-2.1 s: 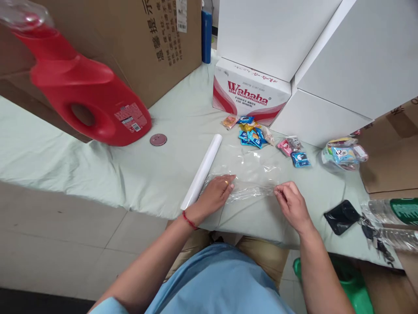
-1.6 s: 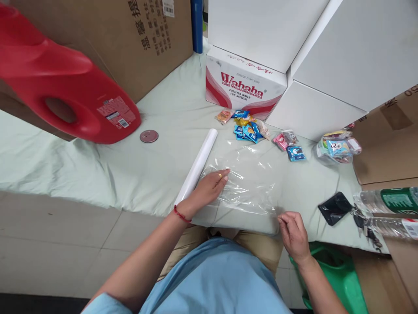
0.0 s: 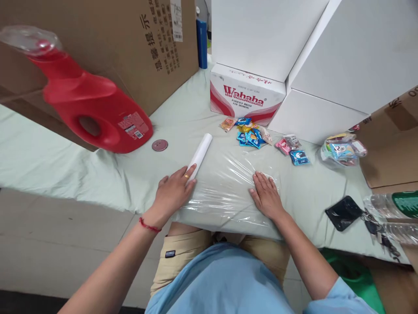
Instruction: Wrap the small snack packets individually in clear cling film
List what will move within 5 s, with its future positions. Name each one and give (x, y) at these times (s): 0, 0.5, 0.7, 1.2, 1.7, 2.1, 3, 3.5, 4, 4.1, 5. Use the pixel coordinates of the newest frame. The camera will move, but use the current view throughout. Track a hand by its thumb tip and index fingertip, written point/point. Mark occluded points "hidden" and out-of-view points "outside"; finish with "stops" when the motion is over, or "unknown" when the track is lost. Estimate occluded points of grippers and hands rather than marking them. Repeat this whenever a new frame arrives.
beige snack packet: (265, 134) (265, 134) (265, 134) (267, 135) (274, 137) (243, 184) (239, 181) stops
light blue snack packet: (257, 137) (257, 137) (257, 137) (257, 137) (257, 137) (257, 137) (257, 137) (260, 135) (262, 150) (255, 167) (239, 180)
left hand: (194, 178)/(196, 165) (206, 183)/(211, 171) (231, 196)/(234, 182) (235, 205)/(235, 185) (236, 204)/(235, 185) unknown
right hand: (252, 190)/(252, 175) (255, 188)/(253, 175) (261, 186)/(257, 176) (269, 136)/(273, 141) (278, 134)/(278, 137) (251, 170)/(252, 172) (243, 182)/(241, 172) (260, 147)/(259, 140) (269, 150)/(266, 150) (262, 163)/(260, 163) (235, 186)/(232, 171)

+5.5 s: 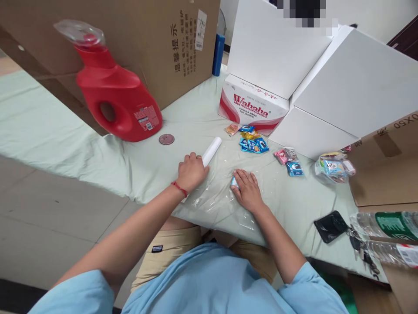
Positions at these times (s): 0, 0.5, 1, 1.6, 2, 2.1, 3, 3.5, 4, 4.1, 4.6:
roll of cling film: (201, 167) (196, 167) (194, 170) (196, 171) (197, 171) (196, 171) (180, 170) (152, 166) (165, 175) stops
light blue snack packet: (235, 181) (236, 181) (237, 184) (260, 186) (259, 148) stops
left hand: (207, 166)/(200, 162) (203, 163)/(194, 163) (202, 167)/(194, 166) (201, 168)/(194, 167) (202, 167)/(195, 166) (202, 165)/(194, 167) (186, 164)/(177, 167) (165, 163)/(153, 155) (218, 195)/(224, 181) (215, 196)/(220, 182) (213, 195)/(217, 181)
right hand: (233, 186)/(231, 172) (235, 185)/(234, 173) (235, 188)/(236, 172) (256, 185)/(258, 181) (250, 150)/(256, 143) (227, 162)/(233, 149) (215, 170)/(221, 159) (215, 171)/(221, 160) (226, 165)/(226, 156) (232, 161)/(231, 153) (246, 184)/(246, 173)

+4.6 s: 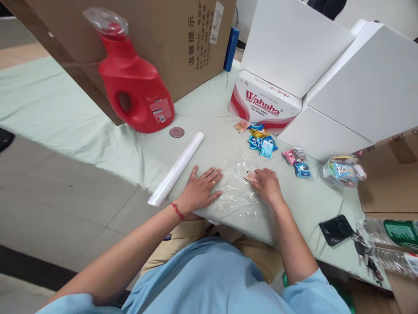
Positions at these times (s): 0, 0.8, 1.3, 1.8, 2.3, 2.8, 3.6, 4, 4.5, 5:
sheet of clear cling film: (238, 189) (246, 194) (249, 186) (252, 178) (250, 178) (252, 177) (253, 174) (251, 177) (252, 179) (260, 178)
left hand: (221, 191)/(225, 177) (214, 186)/(224, 175) (221, 193)/(223, 195) (230, 163)/(227, 169) (222, 151)/(222, 151) (249, 190)/(260, 182) (247, 188)/(256, 186) (226, 164)/(229, 164) (234, 170)/(233, 168) (260, 188)/(256, 180)
right hand: (253, 182)/(254, 171) (264, 220)/(264, 210) (271, 208)/(268, 209) (275, 188)/(272, 179) (277, 178)/(277, 175) (256, 162)/(258, 157) (254, 183)/(248, 183) (247, 184)/(240, 179) (249, 190)/(243, 179) (263, 189)/(256, 184)

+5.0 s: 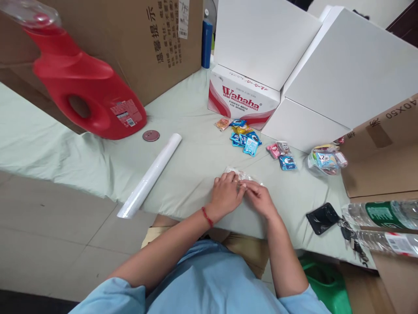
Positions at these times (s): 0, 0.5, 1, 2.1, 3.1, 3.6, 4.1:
roll of cling film: (151, 175) (151, 175) (151, 175) (151, 175) (151, 177) (180, 186) (194, 193)
sheet of clear cling film: (240, 176) (230, 176) (215, 173) hidden (272, 168) stops
beige snack packet: (238, 177) (231, 177) (221, 174) hidden (272, 168) stops
left hand: (243, 186)/(240, 178) (241, 195)/(241, 179) (212, 196)/(217, 194) (205, 196)/(211, 193) (154, 180)/(149, 182) (168, 203)/(176, 207) (195, 211)/(185, 210)
right hand: (246, 187)/(240, 182) (245, 172)/(247, 175) (216, 176)/(225, 173) unknown

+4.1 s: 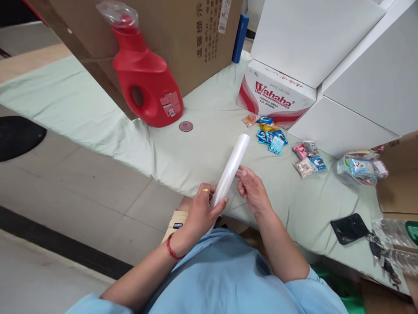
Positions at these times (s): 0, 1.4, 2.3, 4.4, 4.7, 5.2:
roll of cling film: (226, 181) (234, 188) (236, 187) (233, 203) (229, 198) (220, 205)
left hand: (225, 198)/(216, 196) (228, 204)/(220, 196) (229, 199)/(229, 204) (245, 192)/(243, 192) (231, 185)/(228, 186) (233, 188)/(231, 186)
right hand: (242, 170)/(234, 167) (259, 170)/(257, 180) (262, 168)/(262, 178) (251, 186)/(250, 190) (275, 179)/(272, 183) (277, 181)/(274, 184)

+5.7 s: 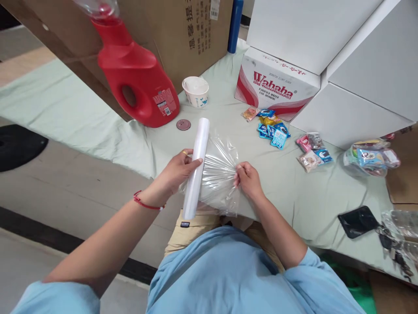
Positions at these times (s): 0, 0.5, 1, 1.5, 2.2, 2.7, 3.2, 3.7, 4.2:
roll of cling film: (196, 168) (150, 141) stops
white paper bowl: (195, 92) (195, 92) (200, 89) (242, 119) (250, 177) (244, 184) (245, 187) (248, 184) (249, 188)
crumpled white plastic bag: (195, 85) (195, 85) (200, 84) (239, 114) (247, 178) (239, 186) (280, 178) (302, 128) (300, 124)
left hand: (204, 159)/(199, 155) (164, 139)/(160, 129) (199, 113)/(198, 103) (229, 132)/(229, 133) (229, 191)/(239, 191) (245, 206)/(237, 173) (244, 198)/(240, 179) (244, 198)/(240, 176) (244, 203)/(238, 177)
right hand: (236, 164)/(236, 170) (237, 170)/(237, 175) (265, 168)/(261, 170) (268, 170)/(262, 172) (248, 181)/(241, 170) (244, 184)/(240, 182) (285, 182)/(289, 173) (305, 129)/(315, 132) (277, 190)/(274, 172)

